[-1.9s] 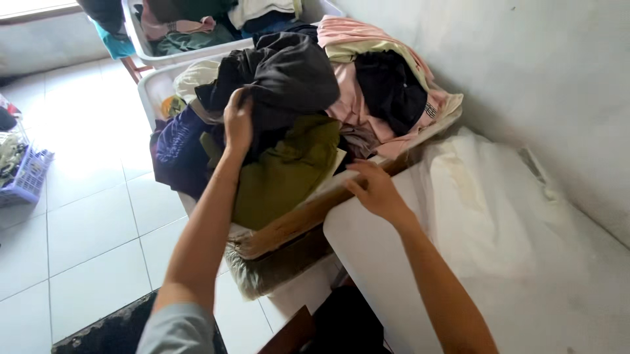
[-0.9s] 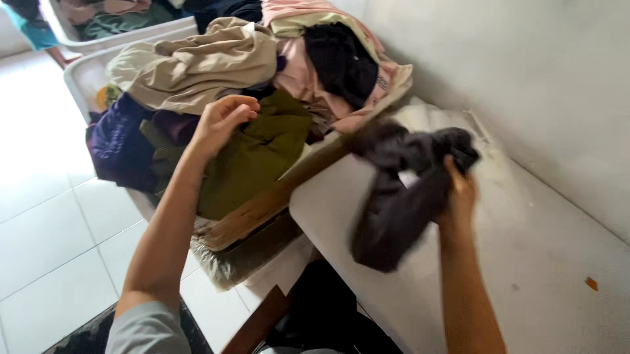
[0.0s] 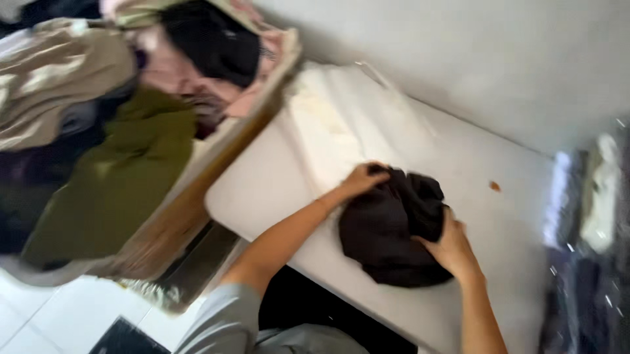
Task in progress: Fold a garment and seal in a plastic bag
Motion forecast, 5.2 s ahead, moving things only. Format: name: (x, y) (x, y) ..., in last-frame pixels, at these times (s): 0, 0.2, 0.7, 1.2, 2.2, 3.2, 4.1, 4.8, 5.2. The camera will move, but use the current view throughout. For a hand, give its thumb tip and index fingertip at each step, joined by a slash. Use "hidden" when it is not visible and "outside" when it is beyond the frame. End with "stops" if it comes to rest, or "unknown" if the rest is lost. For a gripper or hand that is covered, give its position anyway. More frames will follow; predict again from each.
dark gray Puma shorts: (394, 226) (404, 224) (423, 212) (426, 212) (424, 202) (418, 190) (431, 198) (402, 217) (395, 220)
left hand: (392, 175)/(388, 168) (381, 169)/(379, 162) (351, 145)/(343, 132) (363, 152)/(366, 157) (352, 162)/(354, 132) (363, 163)/(346, 162) (339, 130)/(345, 129) (319, 122)/(346, 133) (323, 144)/(327, 147)
right hand: (413, 236)/(436, 209) (442, 231)/(447, 224) (497, 216)/(504, 211) (518, 214)/(515, 211) (532, 222)/(520, 211) (488, 218)/(506, 212) (536, 286)/(516, 266) (457, 253)/(465, 243) (386, 299)/(386, 295)

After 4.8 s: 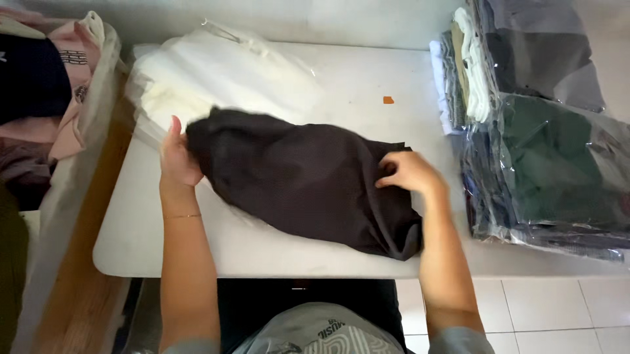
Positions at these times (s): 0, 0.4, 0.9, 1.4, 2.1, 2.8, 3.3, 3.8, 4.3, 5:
dark gray Puma shorts: (307, 179) (299, 188) (297, 203) (299, 197) (310, 193) (321, 151) (310, 162) (312, 162) (309, 172) (323, 173)
left hand: (174, 119)/(214, 117) (199, 139)/(207, 139) (163, 153)/(169, 129) (180, 150)/(191, 127) (222, 166)/(222, 163) (219, 132)/(229, 140) (196, 126)/(219, 128) (231, 123)/(228, 136) (184, 160)/(193, 163) (244, 123)/(230, 126)
right hand: (375, 183)/(379, 168) (324, 265)/(323, 262) (365, 193)/(372, 191) (464, 171)/(459, 159) (382, 174)/(410, 160) (421, 142)/(414, 147) (404, 186)/(410, 181) (394, 147)/(414, 147) (439, 189)/(443, 195) (397, 117)/(409, 112)

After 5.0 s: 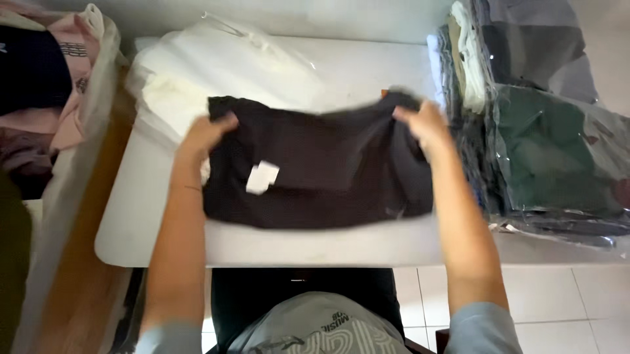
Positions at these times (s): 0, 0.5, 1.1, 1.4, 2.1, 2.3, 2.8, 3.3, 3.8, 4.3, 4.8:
dark gray Puma shorts: (320, 165) (315, 156) (311, 166) (313, 171) (296, 179) (306, 180) (306, 189) (304, 194) (303, 197) (294, 191) (298, 179)
left hand: (242, 115)/(228, 118) (182, 150)/(201, 166) (186, 150)/(189, 157) (222, 155)/(221, 176) (225, 156)/(225, 149) (228, 164)/(226, 144) (216, 159)/(221, 148) (229, 168)/(237, 175) (240, 170)/(238, 168) (170, 128)/(183, 124) (217, 124)/(205, 108)
right hand: (393, 109)/(405, 104) (435, 194)/(417, 186) (418, 201)/(420, 193) (428, 159)/(437, 152) (360, 152)/(363, 142) (387, 146)/(402, 142) (424, 124)/(426, 124) (435, 116)/(437, 117) (433, 118)/(437, 116) (406, 131)/(415, 131) (392, 133)/(405, 115)

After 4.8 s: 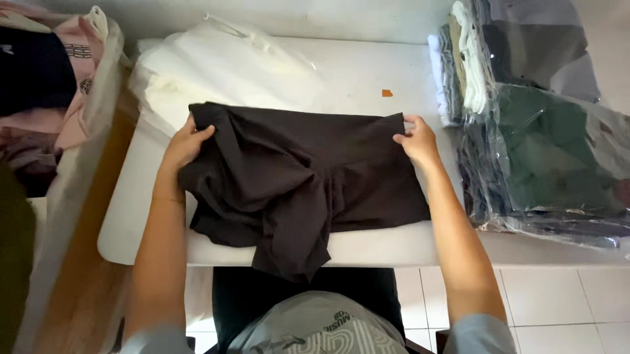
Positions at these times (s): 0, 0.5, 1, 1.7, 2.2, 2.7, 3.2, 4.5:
dark gray Puma shorts: (300, 180) (297, 178) (298, 176) (298, 174) (301, 175) (297, 179) (299, 178) (310, 172)
left hand: (219, 126)/(207, 110) (198, 108)/(217, 117) (191, 113)/(198, 104) (198, 122)/(188, 104) (208, 206)/(194, 212) (176, 201)/(184, 196) (199, 150)/(201, 162) (188, 148)/(194, 126)
right hand: (394, 134)/(407, 115) (401, 137)/(410, 140) (401, 113)/(408, 109) (401, 118)/(413, 108) (411, 207)/(425, 201) (424, 210)/(434, 204) (315, 251)/(314, 247) (427, 148)/(427, 126)

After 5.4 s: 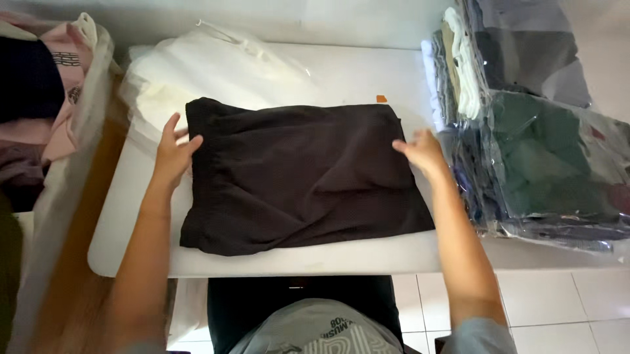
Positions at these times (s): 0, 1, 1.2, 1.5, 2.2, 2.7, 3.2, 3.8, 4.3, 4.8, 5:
left hand: (202, 140)/(176, 117) (203, 175)/(198, 177) (188, 178)/(192, 183) (193, 181)/(190, 185) (198, 155)/(183, 150) (204, 113)/(206, 104) (199, 130)/(189, 100) (210, 121)/(189, 112) (206, 107)/(194, 106) (239, 113)/(234, 103) (230, 115)/(226, 113)
right hand: (392, 145)/(415, 136) (405, 158)/(409, 162) (426, 151)/(423, 154) (405, 180)/(411, 181) (404, 177)/(420, 175) (384, 116)/(394, 116) (382, 134)/(390, 125) (394, 124)/(397, 119) (403, 119)/(406, 111) (324, 138)/(329, 127) (361, 134)/(373, 122)

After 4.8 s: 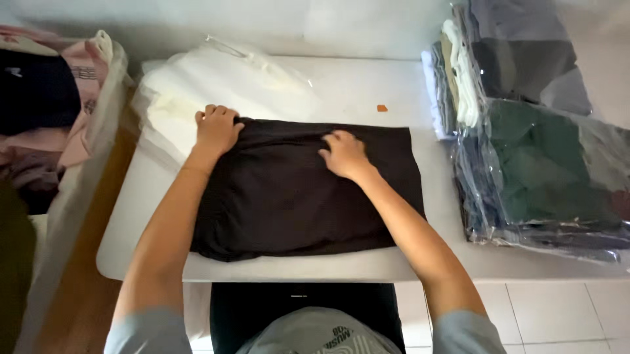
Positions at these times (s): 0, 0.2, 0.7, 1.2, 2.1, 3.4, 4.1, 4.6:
left hand: (243, 124)/(238, 115) (234, 126)/(230, 124) (238, 120)/(232, 109) (242, 241)/(240, 216) (322, 254)/(321, 250) (383, 202)/(386, 180) (218, 209)/(193, 203) (206, 207)/(206, 213)
right hand: (324, 147)/(329, 137) (360, 144)/(373, 132) (360, 142)/(378, 130) (388, 241)/(396, 212) (407, 215)/(416, 210) (416, 241)/(419, 238) (382, 172)/(394, 164) (414, 210)/(413, 212)

